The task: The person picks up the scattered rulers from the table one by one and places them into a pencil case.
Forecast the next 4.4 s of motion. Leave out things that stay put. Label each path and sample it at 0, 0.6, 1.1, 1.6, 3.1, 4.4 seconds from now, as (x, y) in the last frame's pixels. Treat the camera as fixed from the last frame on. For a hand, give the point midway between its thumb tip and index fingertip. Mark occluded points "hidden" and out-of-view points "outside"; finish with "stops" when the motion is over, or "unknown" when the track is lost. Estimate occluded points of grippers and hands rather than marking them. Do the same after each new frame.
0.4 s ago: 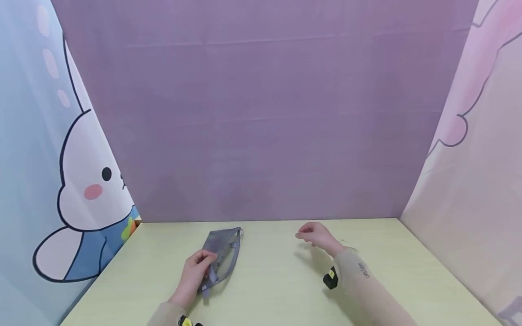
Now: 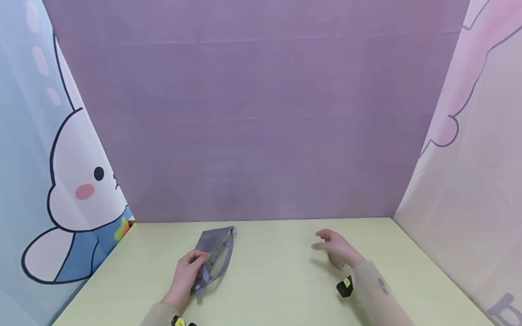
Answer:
clear plastic protractor: (340, 257) (340, 257) (339, 256) (339, 256) (333, 251) (335, 245)
right hand: (314, 241) (339, 246) (338, 254) (337, 254) (342, 246) (338, 245)

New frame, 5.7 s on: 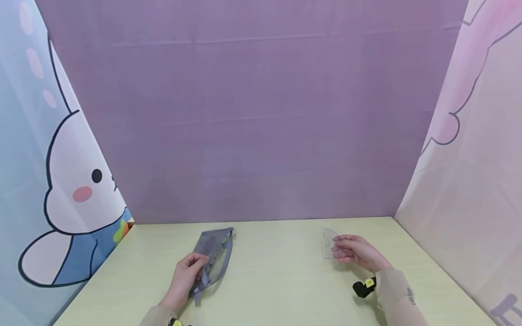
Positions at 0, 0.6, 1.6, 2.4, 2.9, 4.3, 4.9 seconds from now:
clear plastic protractor: (332, 244) (327, 246) (317, 244) (311, 238) (303, 239) (274, 241) (264, 244)
right hand: (334, 244) (330, 245) (320, 243) (313, 236) (306, 236) (278, 238) (267, 242)

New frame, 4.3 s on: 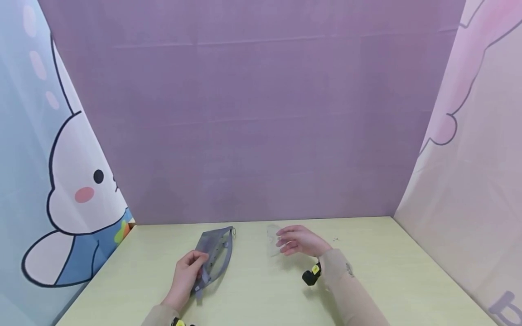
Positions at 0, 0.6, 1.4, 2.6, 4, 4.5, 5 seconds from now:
clear plastic protractor: (274, 241) (263, 244) (248, 249) (223, 250) (217, 256) hidden hidden
left hand: (205, 256) (205, 256) (205, 256) (206, 255) (208, 255) (210, 257) (215, 261)
right hand: (278, 237) (267, 241) (251, 246) (223, 249) (215, 254) (235, 248) (277, 239)

